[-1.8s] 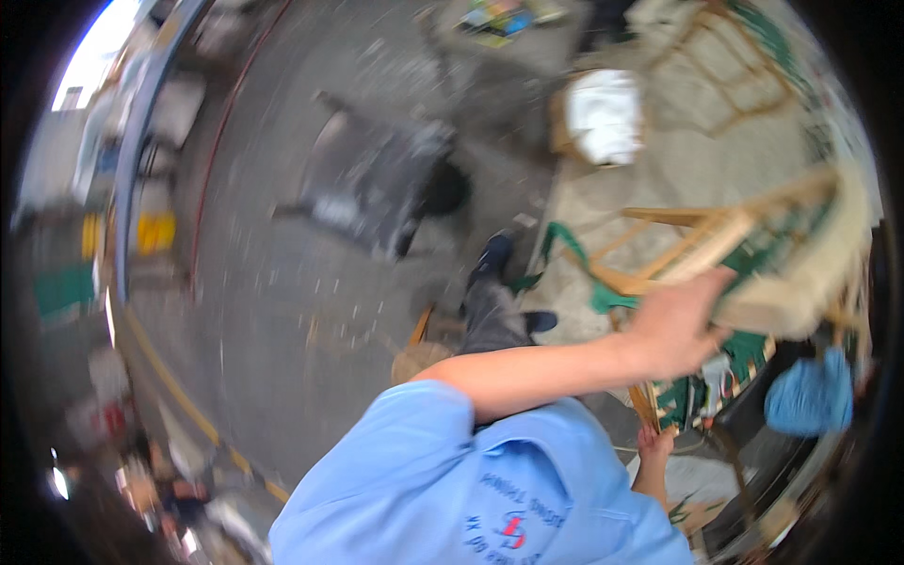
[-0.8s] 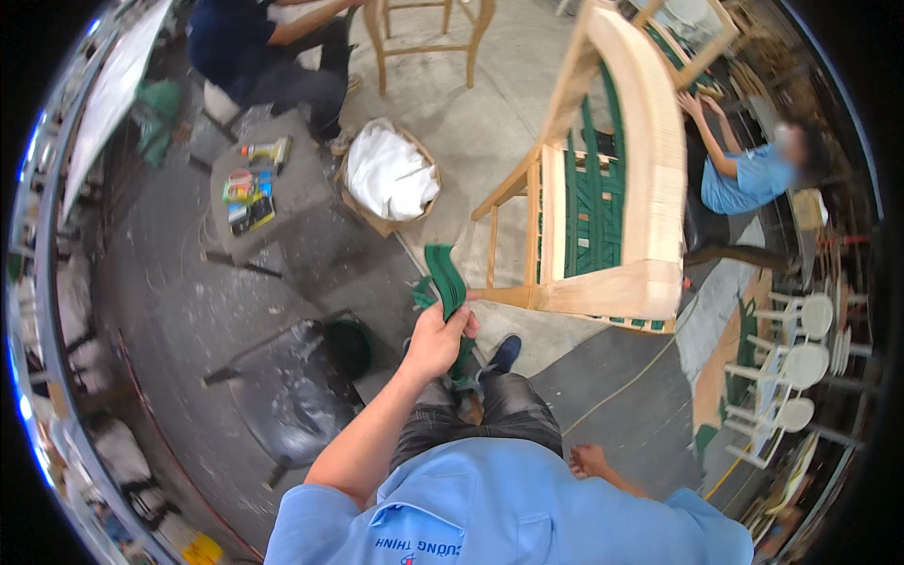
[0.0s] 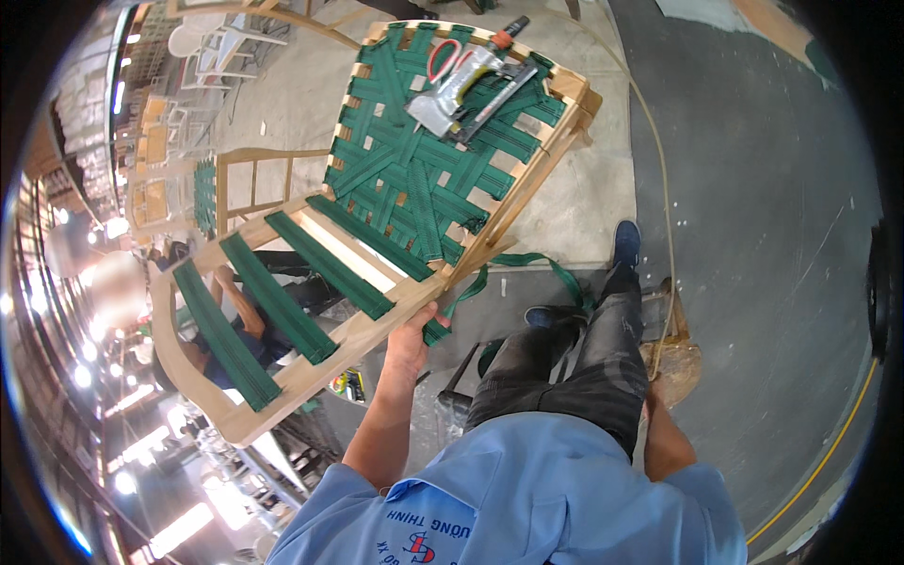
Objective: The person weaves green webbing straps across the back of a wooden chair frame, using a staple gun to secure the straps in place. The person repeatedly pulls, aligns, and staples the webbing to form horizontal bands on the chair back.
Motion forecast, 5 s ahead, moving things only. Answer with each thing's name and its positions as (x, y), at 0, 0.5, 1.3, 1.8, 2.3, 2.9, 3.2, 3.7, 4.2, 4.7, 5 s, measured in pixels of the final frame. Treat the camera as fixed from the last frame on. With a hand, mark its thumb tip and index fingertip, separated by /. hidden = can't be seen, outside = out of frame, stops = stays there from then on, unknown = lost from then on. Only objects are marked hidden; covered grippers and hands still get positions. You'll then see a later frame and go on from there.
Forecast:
wooden chair frame with green webbing: (388, 226) (429, 201) (442, 160) (373, 209) (362, 215) (308, 248) (313, 236) (329, 252) (368, 285) (393, 282) (417, 283)
loose green webbing strap: (487, 268) (513, 278) (546, 293) (524, 314) (499, 317) (465, 320) (492, 290) (484, 281) (458, 309) (531, 334) (525, 361)
thin beige air hose: (667, 240) (673, 261) (711, 171) (688, 202) (695, 192) (671, 123) (647, 90) stops
left hand: (434, 302)/(432, 292) (418, 282)/(431, 279) (446, 259)/(457, 255) (406, 294)/(412, 293) (396, 290)/(399, 282) (412, 303)/(411, 297) (428, 297)/(426, 295) (442, 296)/(439, 290) (426, 283)/(426, 278) (475, 279)/(431, 273) (546, 273)/(492, 263)
right hand: (635, 369)/(652, 359) (653, 411)/(659, 401) (697, 320)/(704, 314) (679, 320)/(683, 319) (700, 279)/(701, 287) (672, 257)/(674, 251) (574, 179)/(582, 175) (558, 141)/(535, 147) (536, 129)/(524, 122) (521, 123)/(519, 112) (537, 93)/(531, 91)

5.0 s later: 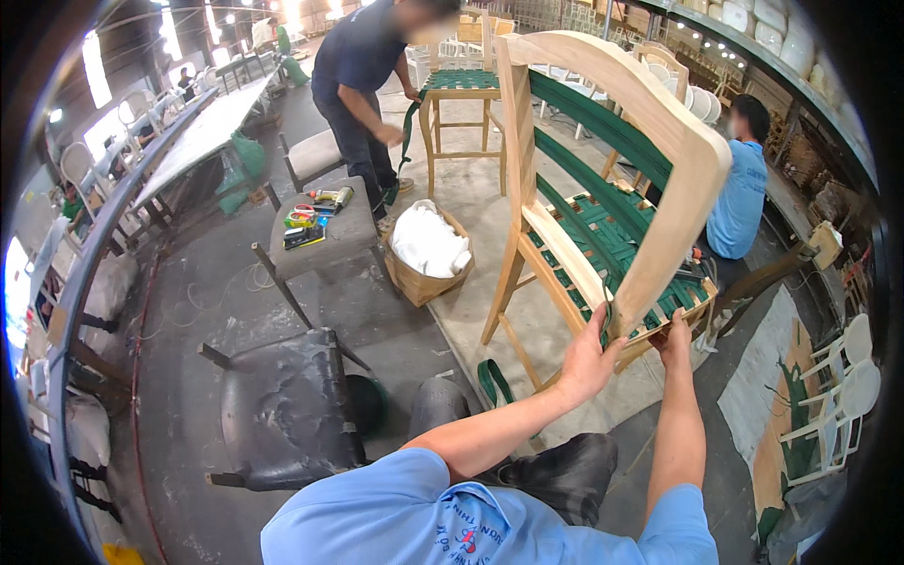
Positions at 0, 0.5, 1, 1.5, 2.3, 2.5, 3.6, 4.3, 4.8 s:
wooden chair frame with green webbing: (593, 240) (618, 255) (613, 260) (613, 260) (613, 260) (613, 260) (640, 262) (636, 283) (636, 283)
loose green webbing strap: (494, 384) (622, 353) (491, 391) (499, 402) (498, 396) (473, 341) (519, 366) (529, 394) (521, 420)
left hand: (624, 339)/(600, 303) (622, 372)/(620, 337) (492, 341)/(495, 347) (505, 400)/(508, 402) (483, 353)/(490, 349) (469, 235)/(479, 231) (509, 209)/(522, 204) (499, 354)/(501, 362) (516, 449)/(508, 445)
right hand: (676, 305)/(667, 306) (679, 327)/(680, 324) (575, 441)/(588, 429) (580, 441)/(594, 429) (587, 435)/(597, 425) (644, 376)/(650, 372) (675, 321)/(665, 311) (626, 402)/(627, 400) (579, 430)/(591, 423)

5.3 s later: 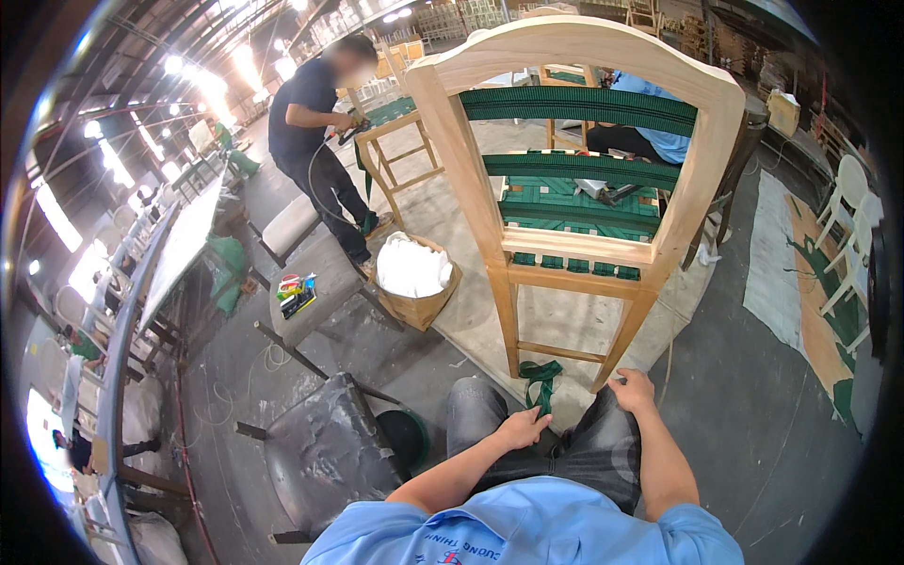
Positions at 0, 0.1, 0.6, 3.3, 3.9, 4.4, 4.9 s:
loose green webbing strap: (540, 388) (539, 387) (546, 404) (524, 398) (539, 397) (526, 395) (525, 398)
silver pneumatic staple gun: (605, 191) (605, 191) hidden hidden (660, 375) (649, 379) (648, 378)
left hand: (554, 415)/(539, 406) (555, 413)/(541, 405) (547, 411)/(542, 419) (507, 393)/(502, 382) (527, 404)/(532, 381) (522, 378)/(528, 369) (514, 378)/(521, 368)
right hand: (609, 381)/(619, 371) (610, 379)/(619, 369) (598, 388)/(609, 377) (759, 338)/(773, 320) (652, 390)/(662, 358) (632, 384)/(640, 369) (629, 381)/(637, 372)

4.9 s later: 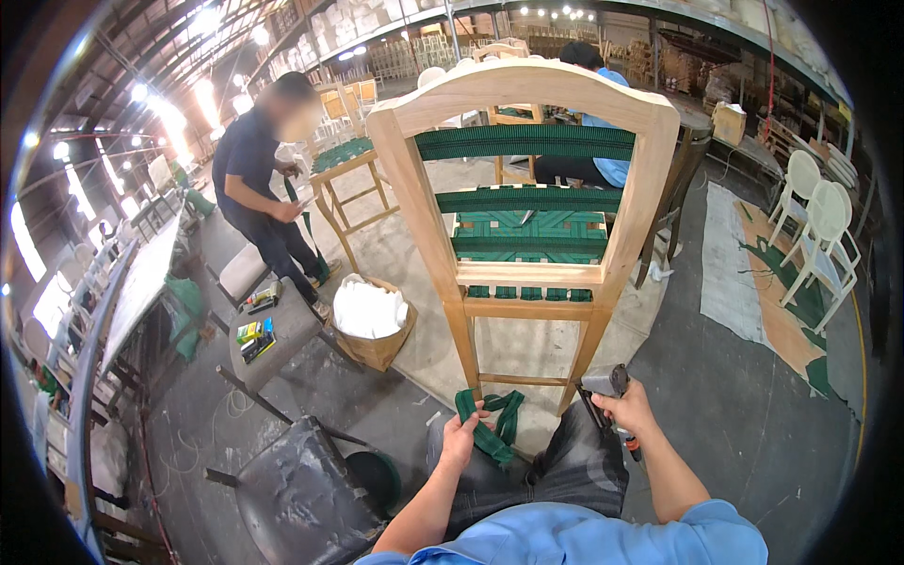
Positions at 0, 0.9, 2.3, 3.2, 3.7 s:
loose green webbing strap: (487, 428) (485, 430) (565, 378) (549, 396) (548, 396)
left hand: (474, 409)/(480, 400) (455, 402)/(471, 397) (563, 325)/(596, 307) (559, 341)/(586, 321) (554, 344)/(580, 324)

